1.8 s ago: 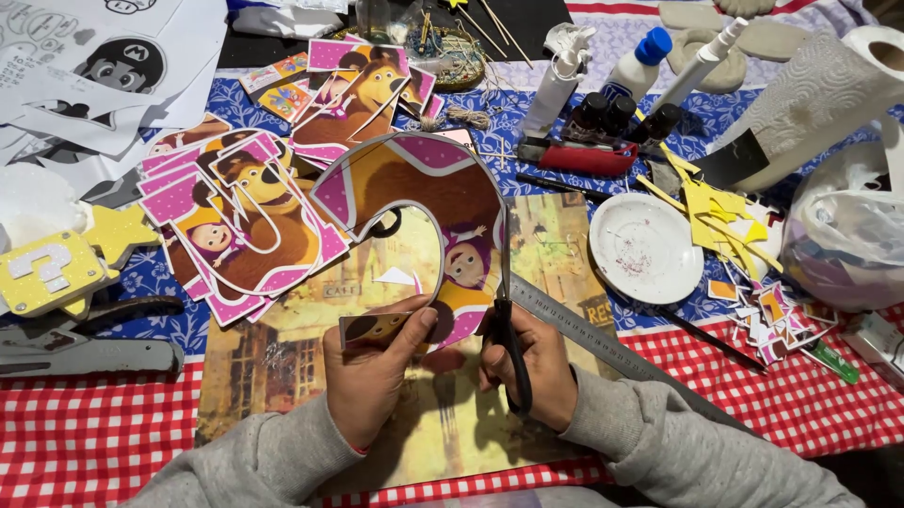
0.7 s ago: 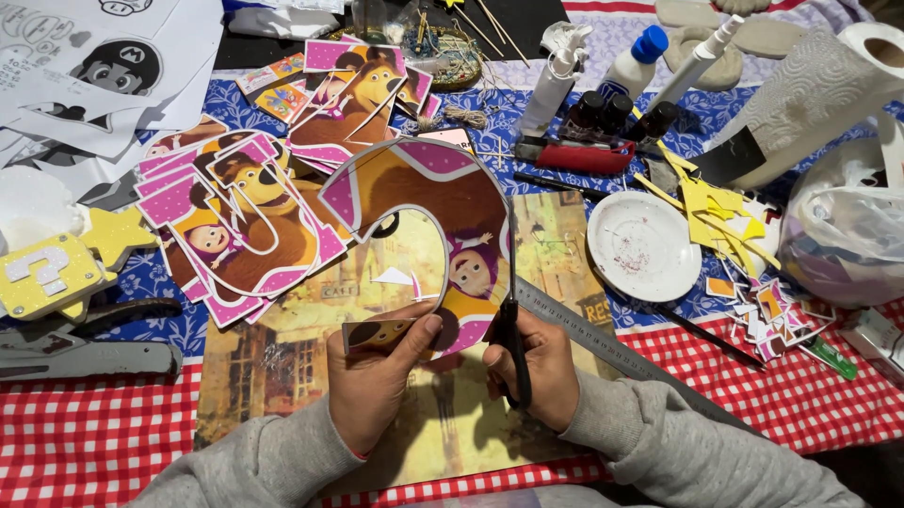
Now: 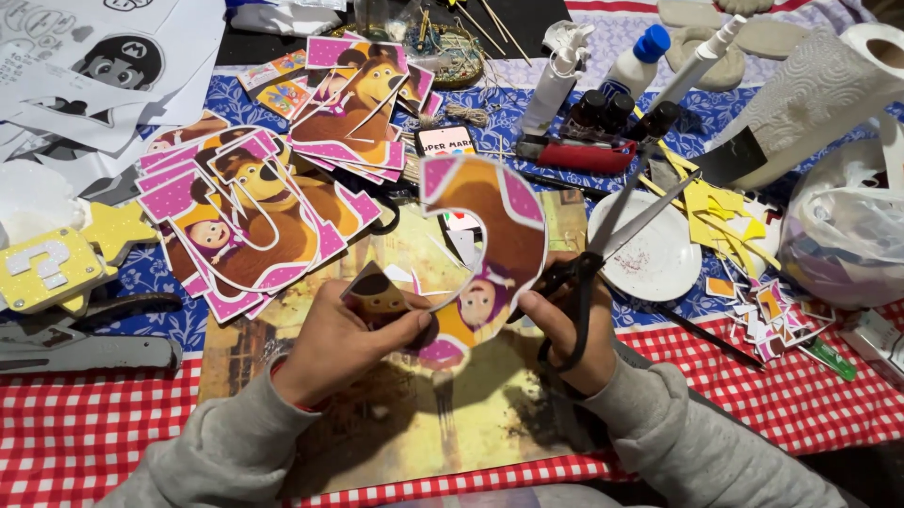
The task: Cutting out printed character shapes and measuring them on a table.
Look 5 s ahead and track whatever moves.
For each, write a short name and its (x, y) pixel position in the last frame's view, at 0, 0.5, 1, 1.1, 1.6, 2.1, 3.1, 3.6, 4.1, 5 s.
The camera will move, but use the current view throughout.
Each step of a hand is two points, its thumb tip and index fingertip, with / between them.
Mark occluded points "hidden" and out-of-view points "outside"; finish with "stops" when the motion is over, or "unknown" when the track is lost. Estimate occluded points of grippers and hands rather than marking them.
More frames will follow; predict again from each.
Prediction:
cartoon-printed paper letter C: (494, 277) (481, 299) (444, 284) (448, 289) (455, 292) stops
black-handled scissors: (588, 264) (562, 276) (501, 318) stops
left hand: (420, 322)/(426, 307) (466, 364)/(480, 349) (421, 320)/(455, 321) (428, 324)/(467, 332) (437, 333)/(475, 347) (441, 338)/(477, 349) (436, 328)/(477, 345) (438, 332)/(476, 348) (440, 334)/(479, 346) (441, 343)/(475, 344)
right hand: (526, 296)/(535, 266) (505, 314)/(515, 289) (503, 377)/(467, 334) (501, 375)/(462, 334) (506, 370)/(467, 333) (505, 369)/(473, 334) (505, 368)/(468, 332) (498, 365)/(468, 338) (501, 364)/(469, 338) (490, 362)/(473, 343)

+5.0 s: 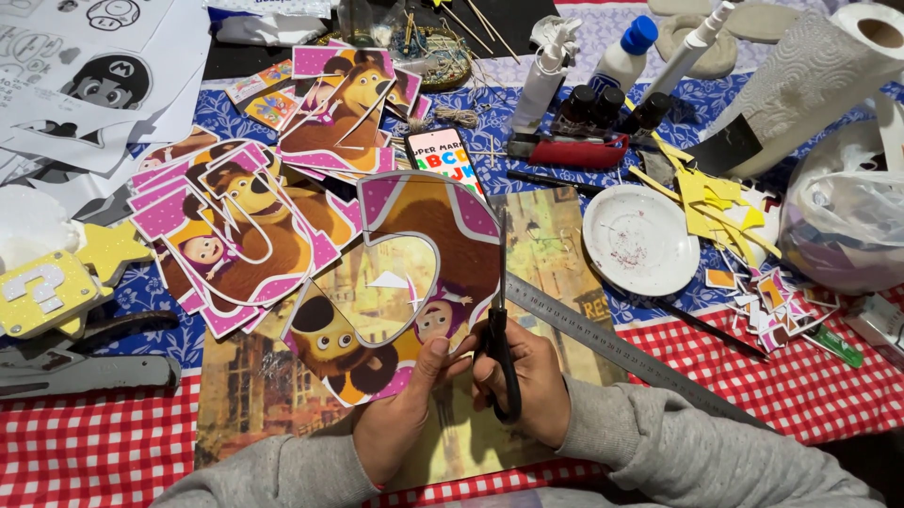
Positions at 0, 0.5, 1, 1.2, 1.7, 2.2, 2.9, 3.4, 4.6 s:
cartoon-printed paper letter C: (451, 298) (439, 286) (429, 320) (399, 317) (407, 328) (406, 329) (408, 328) (408, 328) (362, 297)
black-handled scissors: (499, 316) (550, 280) (541, 268) (534, 286) (483, 322) (484, 320) (486, 318) (487, 319) (492, 313)
left hand: (437, 346)/(472, 345) (416, 320)/(431, 322) (457, 362)/(459, 330) (422, 323)/(447, 356) (430, 336)/(464, 345) (432, 334)/(467, 344) (431, 337)/(462, 336) (431, 340)/(469, 338) (384, 337)/(400, 329)
right hand: (485, 364)/(469, 344) (515, 315)/(508, 287) (494, 308)/(512, 304) (490, 324)/(494, 306) (485, 373)/(451, 342) (485, 371)/(450, 342) (481, 364)/(453, 341) (475, 364)/(454, 346) (496, 365)/(468, 341)

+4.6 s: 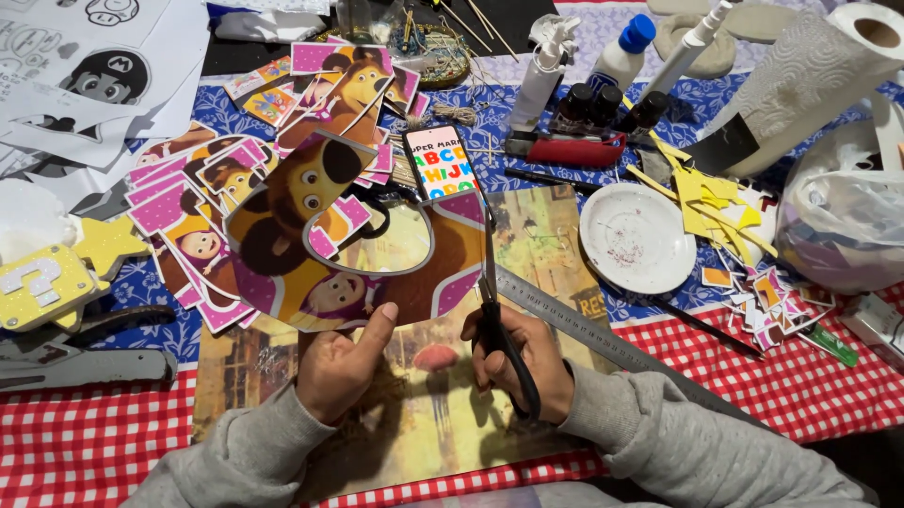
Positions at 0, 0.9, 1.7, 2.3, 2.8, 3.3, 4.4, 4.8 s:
cartoon-printed paper letter C: (362, 294) (368, 298) (367, 299) (370, 305) (380, 311) (394, 309) (381, 184) (395, 196)
black-handled scissors: (490, 309) (492, 306) (491, 305) (494, 305) (497, 305) (564, 269) (464, 341) (456, 347)
left hand: (382, 333)/(399, 325) (394, 327)/(398, 355) (394, 322)/(400, 346) (393, 339)/(410, 331) (400, 343)/(418, 337) (393, 345)/(406, 293) (340, 271)/(317, 255) (370, 284)/(358, 267)
right hand: (493, 361)/(466, 338) (493, 356)/(465, 336) (482, 350)/(473, 344) (480, 350)/(477, 348) (486, 355)/(481, 350) (506, 308)/(517, 280) (474, 400)/(459, 366) (459, 400)/(451, 373)

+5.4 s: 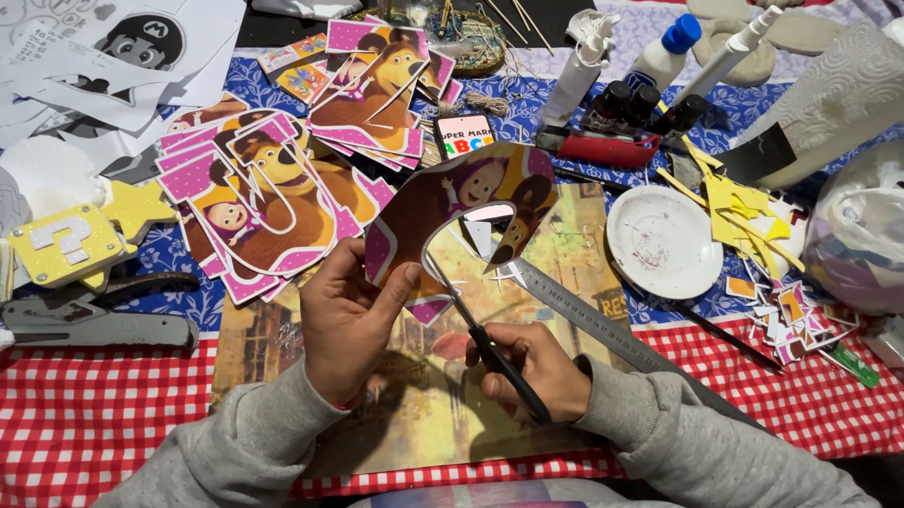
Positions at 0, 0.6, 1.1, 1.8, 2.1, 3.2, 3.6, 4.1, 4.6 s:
cartoon-printed paper letter C: (449, 193) (452, 193) (454, 193) (454, 193) (454, 196) (450, 194) (451, 194) (448, 192) (469, 229)
black-handled scissors: (479, 336) (478, 336) (479, 336) (478, 336) (478, 336) (477, 338) (478, 338) (478, 339) (545, 317)
left hand: (412, 272)/(399, 252) (413, 275)/(402, 251) (414, 275)/(405, 253) (416, 275)/(405, 252) (417, 275)/(404, 252) (411, 273)/(400, 252) (411, 273)/(399, 250) (410, 271)/(401, 245) (430, 293)/(428, 251)
right hand: (484, 389)/(471, 361) (481, 387)/(468, 361) (485, 390)/(470, 367) (486, 387)/(467, 363) (484, 389)/(451, 352) (474, 387)/(485, 376) (472, 388)/(482, 376) (478, 392)/(452, 360) (499, 352)/(509, 313)

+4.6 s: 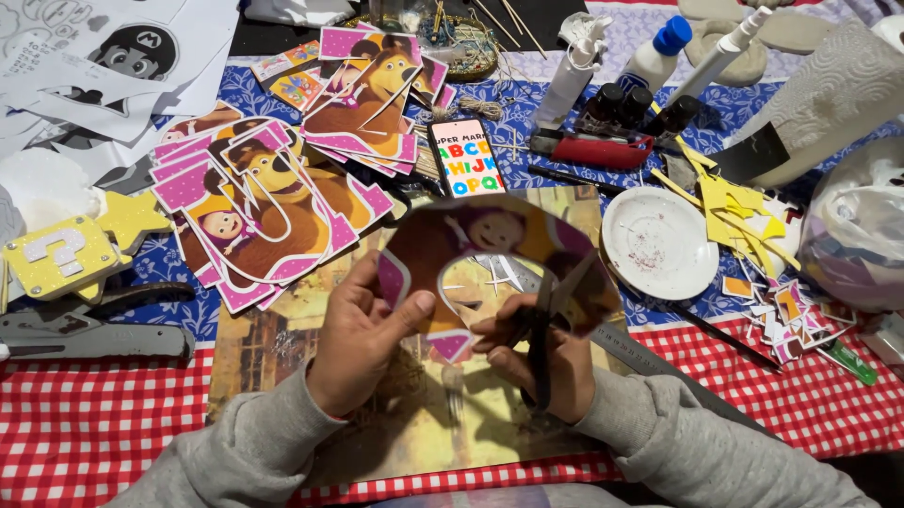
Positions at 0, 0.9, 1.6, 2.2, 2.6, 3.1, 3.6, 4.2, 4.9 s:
cartoon-printed paper letter C: (463, 231) (452, 277) (420, 242) (389, 227) (387, 222) (383, 218) stops
black-handled scissors: (541, 317) (529, 291) (499, 294) (480, 349) (477, 350) (473, 344) (473, 339) (472, 339) (477, 332)
left hand: (425, 295)/(423, 253) (466, 340)/(469, 326) (444, 314)/(451, 296) (400, 284)/(396, 262) (403, 278)/(405, 255) (395, 270)/(392, 243) (392, 268)/(388, 234) (391, 266)/(386, 229) (390, 266)/(399, 240)
right hand: (495, 353)/(505, 314) (488, 340)/(500, 302) (484, 339)/(473, 336) (472, 394)/(461, 370) (466, 390)/(459, 372) (467, 387)/(460, 372) (466, 383)/(474, 378) (471, 385)/(480, 381) (472, 377)/(471, 366)

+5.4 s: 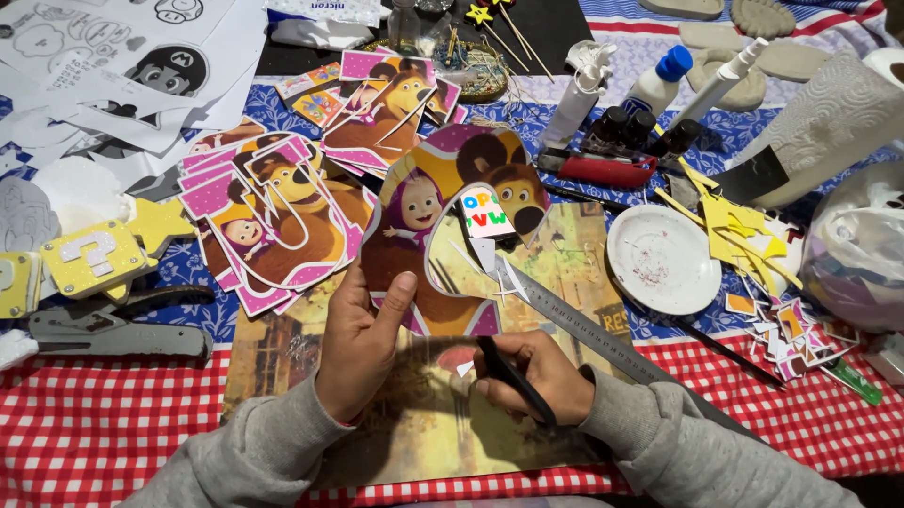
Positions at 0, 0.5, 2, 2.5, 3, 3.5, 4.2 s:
cartoon-printed paper letter C: (407, 224) (423, 240) (405, 242) (395, 230) (394, 231) (395, 232) (403, 236)
left hand: (410, 279)/(410, 240) (423, 289)/(428, 253) (419, 298)/(424, 275) (406, 286)/(402, 258) (406, 288)/(400, 255) (409, 288)/(410, 267) (416, 296)/(422, 276)
right hand: (480, 391)/(454, 363) (485, 395)/(468, 372) (476, 394)/(454, 365) (481, 401)/(482, 392) stops

